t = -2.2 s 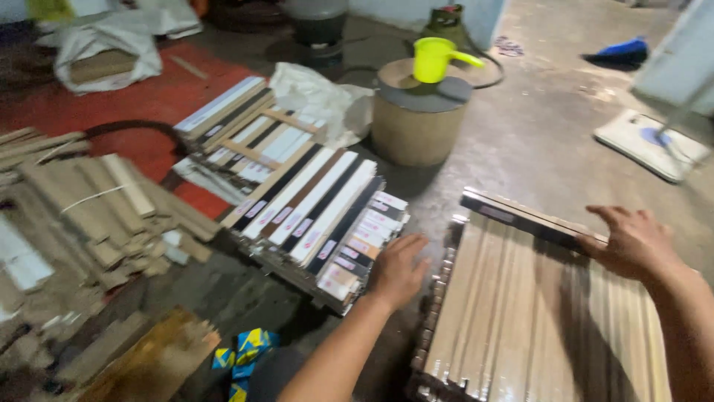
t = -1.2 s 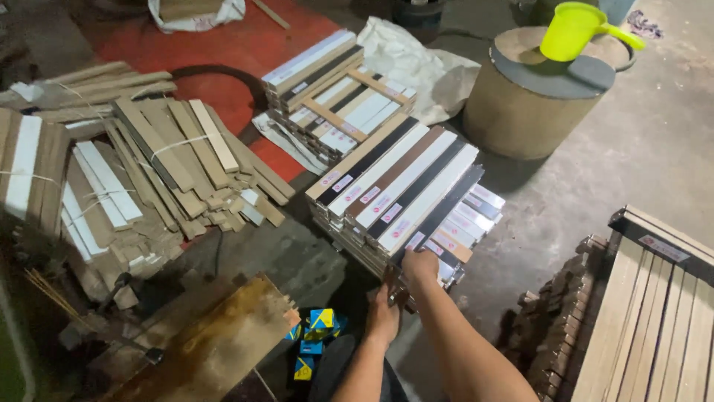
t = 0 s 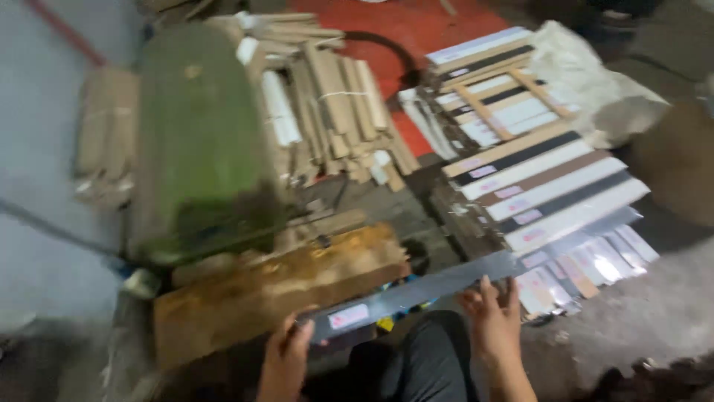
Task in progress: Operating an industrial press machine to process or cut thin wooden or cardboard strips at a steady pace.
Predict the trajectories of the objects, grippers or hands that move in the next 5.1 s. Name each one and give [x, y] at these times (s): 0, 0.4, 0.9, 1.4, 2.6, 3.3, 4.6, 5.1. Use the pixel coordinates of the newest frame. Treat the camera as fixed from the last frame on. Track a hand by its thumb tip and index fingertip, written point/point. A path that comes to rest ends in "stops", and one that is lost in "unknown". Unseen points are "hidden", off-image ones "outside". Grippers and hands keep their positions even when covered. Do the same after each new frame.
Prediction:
black wrapped strip pack with pink label: [411, 294] [306, 275] [288, 258] stops
press feed lever with black knob: [324, 240] [324, 240] [324, 240] [324, 240] [324, 240] [324, 240] [328, 238] [328, 225]
left hand: [310, 324]/[319, 315] [201, 305]/[177, 314] [196, 284]/[196, 295] [209, 291]/[191, 288] [209, 291]/[195, 287] [208, 292]/[195, 289] [272, 273]/[276, 269] [267, 275]/[274, 269]
right hand: [485, 281]/[496, 276] [393, 245]/[400, 246] [376, 238]/[380, 235] [378, 240]/[381, 232] [380, 237]/[386, 230] [379, 240]/[385, 231] [331, 226]/[326, 247] [318, 138]/[307, 145]

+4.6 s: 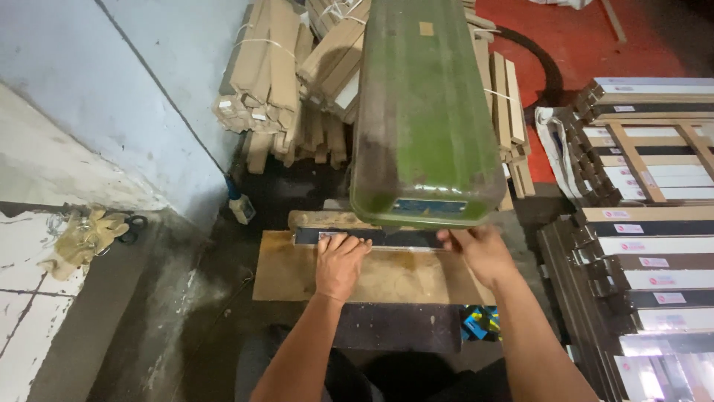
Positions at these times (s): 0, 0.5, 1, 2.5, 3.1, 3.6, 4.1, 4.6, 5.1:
black wrapped strip pack with pink label: [385, 239] [390, 239] [388, 239] [390, 237] [390, 238] [397, 240] [426, 240] stops
press feed lever with black knob: [455, 237] [473, 227] [499, 212] [499, 147] [462, 241] stops
left hand: [367, 249]/[370, 246] [363, 250]/[369, 245] [364, 249]/[367, 243] [363, 253]/[371, 243] [347, 248]/[348, 232] [306, 240]/[304, 244] [334, 241]/[334, 243] [333, 241]/[331, 240] [376, 257]/[377, 238]
right hand: [457, 224]/[444, 244] [487, 131]/[465, 134] [501, 218]/[495, 199] [474, 148]/[481, 135] [483, 239]/[489, 236] [491, 246]/[493, 248] [520, 245]/[525, 249] [518, 246]/[526, 246] [459, 243]/[456, 247]

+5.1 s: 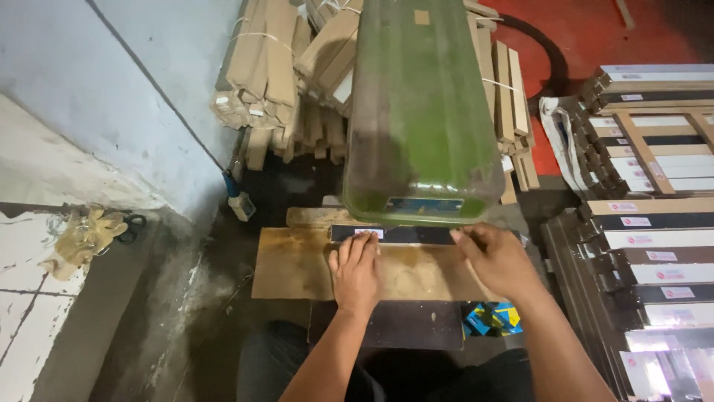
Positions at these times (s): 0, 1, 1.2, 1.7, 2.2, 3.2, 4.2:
black wrapped strip pack with pink label: [422, 236] [424, 235] [425, 236] [425, 238] [424, 238] [431, 237] [468, 238]
press feed lever with black knob: [462, 234] [505, 190] [483, 224] [483, 226] [502, 192] [464, 240] [464, 240]
left hand: [375, 255]/[376, 236] [377, 260]/[375, 236] [375, 259]/[375, 236] [377, 262]/[378, 239] [376, 259]/[378, 239] [364, 250]/[358, 230] [380, 246]/[370, 238]
right hand: [459, 241]/[456, 245] [499, 201]/[502, 171] [488, 242]/[484, 222] [488, 241]/[484, 224] [498, 199]/[499, 188] [521, 236]/[524, 230] [564, 243]/[566, 242]

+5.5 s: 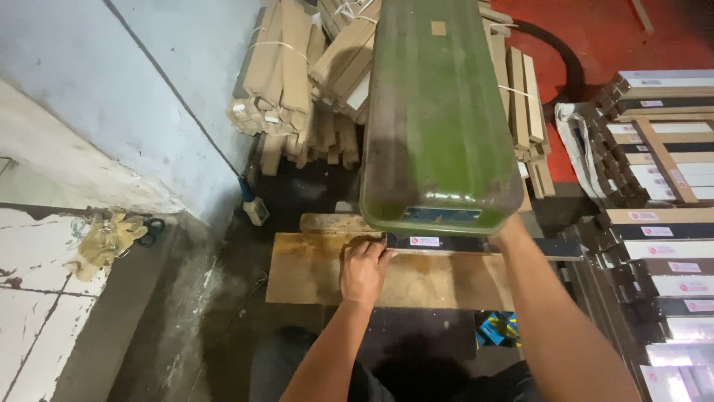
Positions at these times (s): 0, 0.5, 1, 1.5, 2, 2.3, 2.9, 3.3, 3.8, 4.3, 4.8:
black wrapped strip pack with pink label: [482, 246] [482, 244] [483, 246] [483, 246] [483, 247] [485, 245] [484, 247] [485, 250] [451, 255] [359, 244] [357, 239]
press feed lever with black knob: hidden [514, 139] [499, 232] [499, 234] [523, 192] [516, 145] [477, 247] stops
left hand: [393, 255]/[384, 245] [395, 254]/[385, 243] [397, 252]/[385, 244] [395, 254]/[389, 247] [391, 253]/[388, 248] [389, 252]/[389, 249] [391, 252]/[389, 245] [394, 253]/[390, 246] [356, 257]/[351, 251] [265, 249]/[261, 243] [265, 247]/[261, 240]
right hand: [458, 189]/[450, 195] [511, 164]/[505, 133] [505, 257]/[500, 231] [502, 253]/[499, 231] [520, 193]/[517, 181] [502, 142]/[500, 135] [528, 274]/[523, 229] [554, 264]/[568, 244] [558, 272]/[557, 266] [453, 254]/[458, 250] [454, 250]/[457, 244]

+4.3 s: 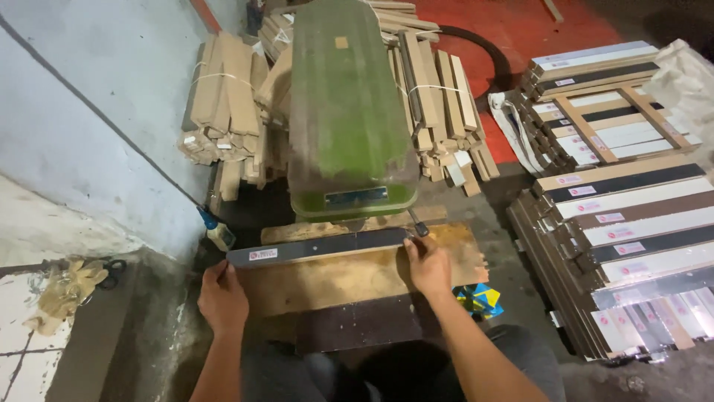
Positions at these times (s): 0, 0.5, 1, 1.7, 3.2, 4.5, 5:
black wrapped strip pack with pink label: [320, 248] [318, 244] [319, 245] [321, 246] [318, 246] [322, 247] [304, 248]
press feed lever with black knob: [422, 229] [422, 229] [422, 229] [431, 222] [428, 213] [430, 231] [427, 231]
left hand: [229, 268]/[225, 263] [229, 266]/[226, 261] [340, 257]/[337, 243] [347, 251]/[347, 247] [340, 253]/[346, 243] [341, 258]/[341, 244] [229, 263]/[213, 263]
right hand: [409, 241]/[414, 238] [409, 238]/[413, 233] [415, 241]/[415, 243] [405, 191]/[397, 196] [433, 227]/[428, 210] [419, 238]/[422, 243] [386, 245]/[393, 245]

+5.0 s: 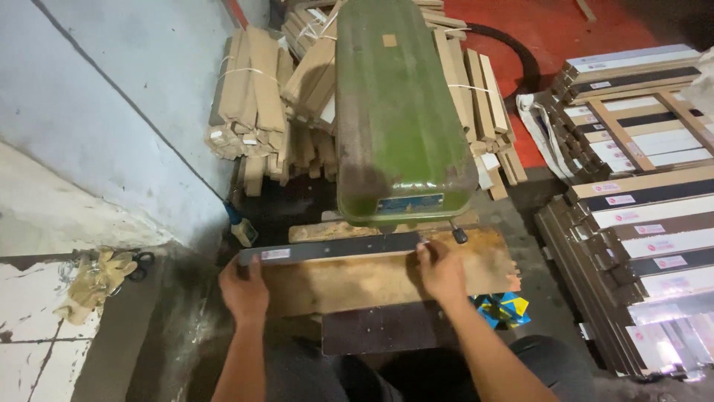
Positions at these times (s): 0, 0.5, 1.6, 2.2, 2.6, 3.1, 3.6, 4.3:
black wrapped strip pack with pink label: [330, 248] [307, 250] stops
press feed lever with black knob: [460, 236] [460, 236] [460, 236] [460, 236] [460, 236] [460, 236] [446, 233] [473, 137]
left hand: [254, 260]/[239, 260] [227, 263]/[212, 263] [375, 253]/[374, 247] [373, 254]/[373, 247] [372, 255]/[373, 248] [368, 257]/[373, 251] stops
right hand: [415, 248]/[420, 249] [397, 246]/[400, 243] [393, 250]/[394, 246] [393, 251]/[392, 247] [394, 253]/[392, 249] [476, 224]/[456, 246] [443, 219]/[437, 236] [452, 138]/[443, 130]

